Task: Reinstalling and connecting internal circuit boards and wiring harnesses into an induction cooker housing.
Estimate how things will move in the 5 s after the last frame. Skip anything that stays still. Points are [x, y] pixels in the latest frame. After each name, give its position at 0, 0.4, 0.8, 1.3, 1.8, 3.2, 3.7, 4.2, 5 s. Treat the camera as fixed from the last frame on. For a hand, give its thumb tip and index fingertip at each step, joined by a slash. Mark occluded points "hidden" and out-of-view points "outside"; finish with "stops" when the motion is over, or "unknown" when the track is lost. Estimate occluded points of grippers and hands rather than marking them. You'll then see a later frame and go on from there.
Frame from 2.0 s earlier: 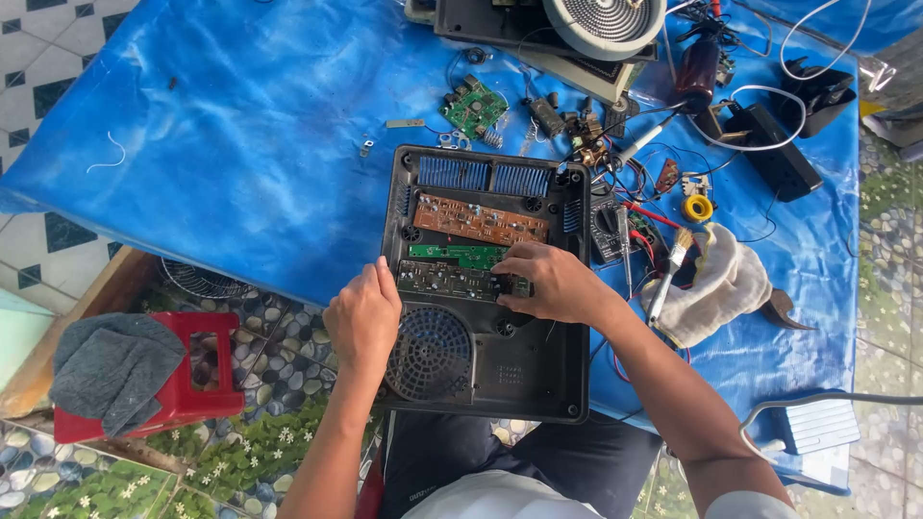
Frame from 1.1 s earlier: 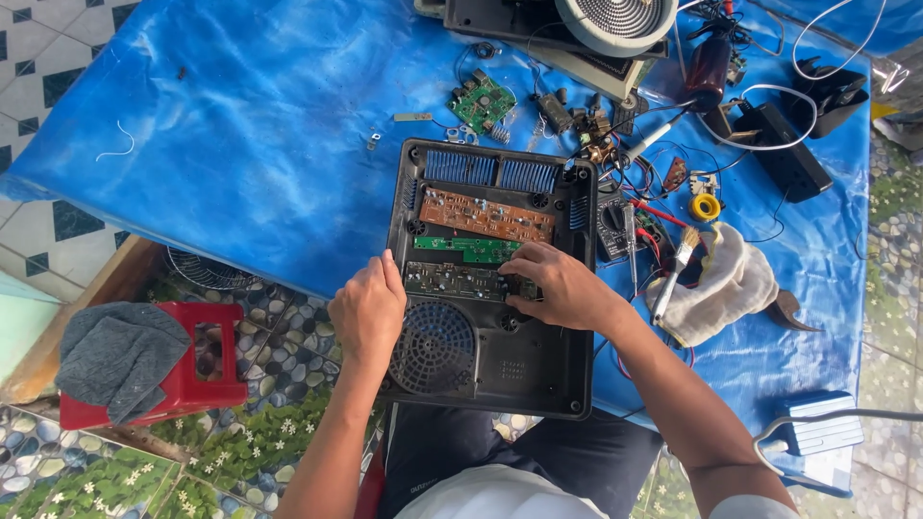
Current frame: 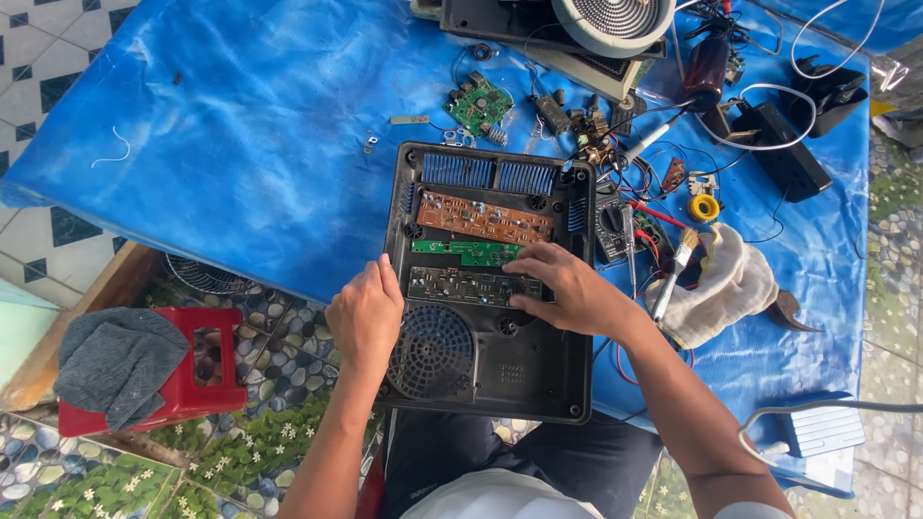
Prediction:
right hand: [512, 301]/[504, 271] [509, 269]/[502, 251] [501, 265]/[498, 247] [507, 247]/[504, 222] [496, 239]/[493, 209] [543, 245]/[540, 225] [540, 245]/[536, 225] [522, 265]/[522, 250] [521, 268]/[528, 250]

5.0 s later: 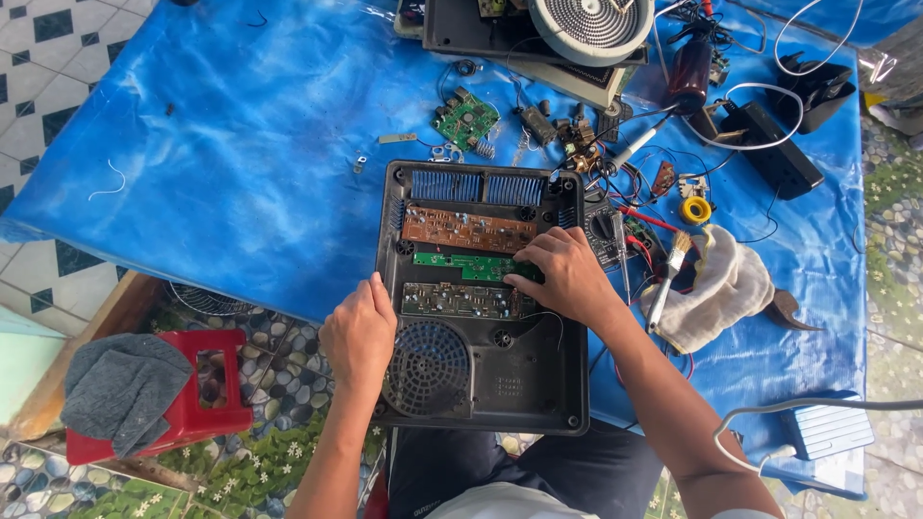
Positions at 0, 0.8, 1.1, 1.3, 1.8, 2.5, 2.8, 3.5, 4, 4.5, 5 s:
black plastic cooker housing: [483, 294] [483, 295] [484, 294] [482, 294] [480, 296] [412, 289] [409, 286] stops
long green circuit board: [475, 265] [473, 266] [474, 265] [409, 260] stops
small green board with red wire: [398, 138] [398, 138] [398, 138] [398, 138] [398, 138] [398, 138] [398, 138] [392, 138] [391, 134] [455, 201] [528, 265]
left hand: [375, 278]/[381, 310] [374, 277]/[380, 310] [376, 278]/[380, 309] [375, 277]/[378, 309] [375, 298]/[377, 334] [293, 319]/[294, 321] [291, 315]/[289, 323] [245, 360]/[273, 363] [261, 368]/[281, 360] [276, 370]/[254, 356] [345, 370]/[350, 364]
right hand: [512, 280]/[517, 262] [512, 280]/[515, 262] [512, 277]/[514, 261] [533, 252]/[533, 241] [581, 228]/[589, 216] [512, 226]/[521, 202] [519, 168]/[520, 156] [415, 147]/[415, 136] [404, 134]/[401, 132] [479, 193]/[468, 192] [549, 264]/[539, 255]

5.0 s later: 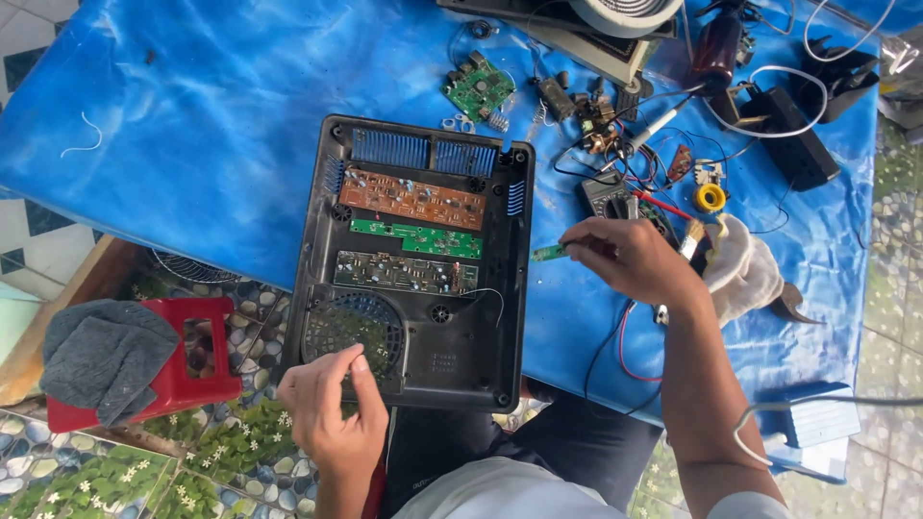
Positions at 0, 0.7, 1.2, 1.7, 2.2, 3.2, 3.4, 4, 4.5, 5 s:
small green board with red wire: [549, 252] [510, 342] [490, 350] [492, 364] [492, 366] [491, 364] [490, 365] [489, 364] stops
left hand: [357, 358]/[362, 352] [497, 363]/[498, 353] [469, 365]/[469, 378] [474, 381]/[476, 393] [471, 382]/[475, 392] [470, 381]/[474, 393] [470, 382]/[474, 394] [472, 382]/[472, 400] [473, 383]/[472, 400] [472, 378]/[473, 393]
right hand: [571, 252]/[560, 242] [531, 334]/[518, 323] [534, 324]/[521, 321] [506, 299]/[502, 282] [492, 290]/[503, 284] [475, 304]/[459, 296] [485, 281]/[483, 279] [479, 282]/[476, 275] [470, 277]/[464, 270] [466, 270]/[468, 267]

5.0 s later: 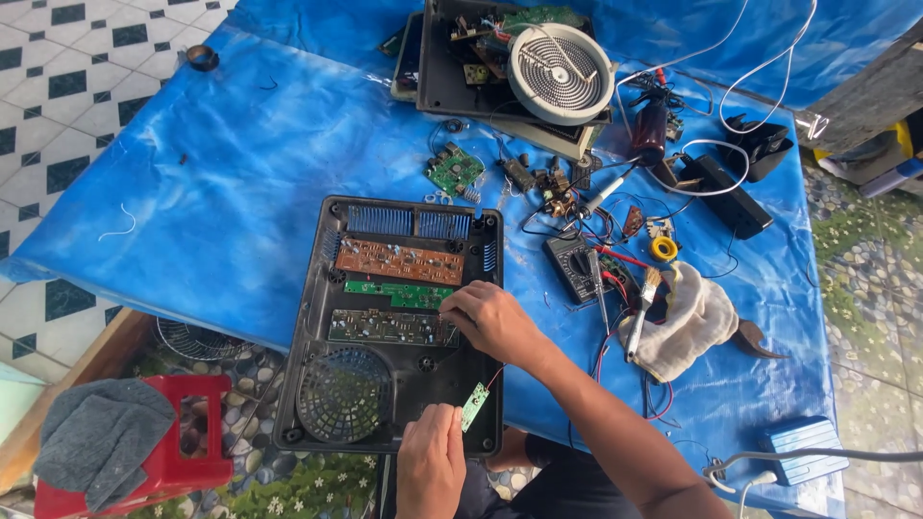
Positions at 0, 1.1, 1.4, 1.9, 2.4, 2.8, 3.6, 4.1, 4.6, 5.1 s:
small green board with red wire: [473, 405] [453, 382] stops
left hand: [454, 417]/[456, 433] [438, 354]/[426, 342] [440, 332]/[429, 317] [393, 336]/[404, 300] [389, 340]/[403, 308] stops

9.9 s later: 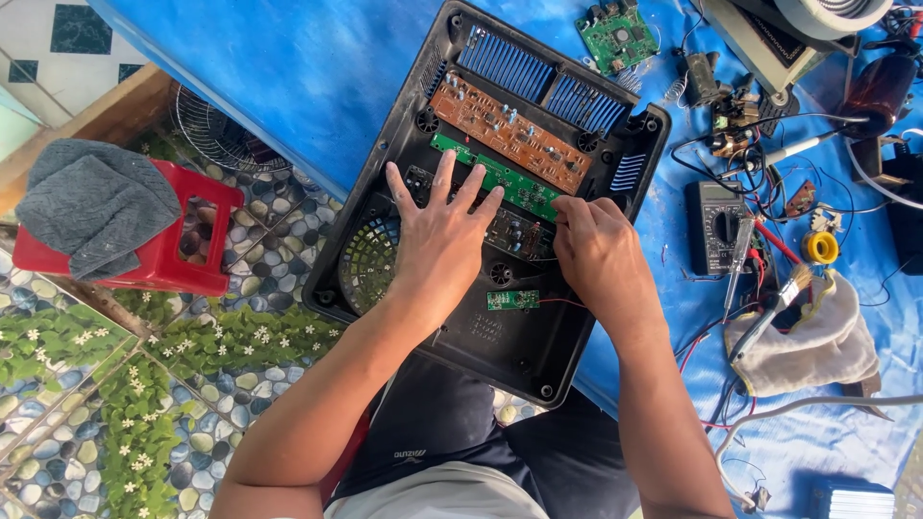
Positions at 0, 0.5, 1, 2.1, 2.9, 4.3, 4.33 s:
left hand: [462, 230]/[496, 196] [464, 231]/[496, 196] [463, 231]/[496, 198] [559, 232]/[563, 222] [549, 216]/[538, 229] [518, 193]/[517, 169] [517, 195]/[514, 168]
right hand: [570, 228]/[559, 208] [564, 223]/[559, 207] [557, 222]/[552, 210] [570, 227]/[586, 218] [571, 228]/[594, 227] [593, 211]/[597, 206] [594, 211]/[599, 204]

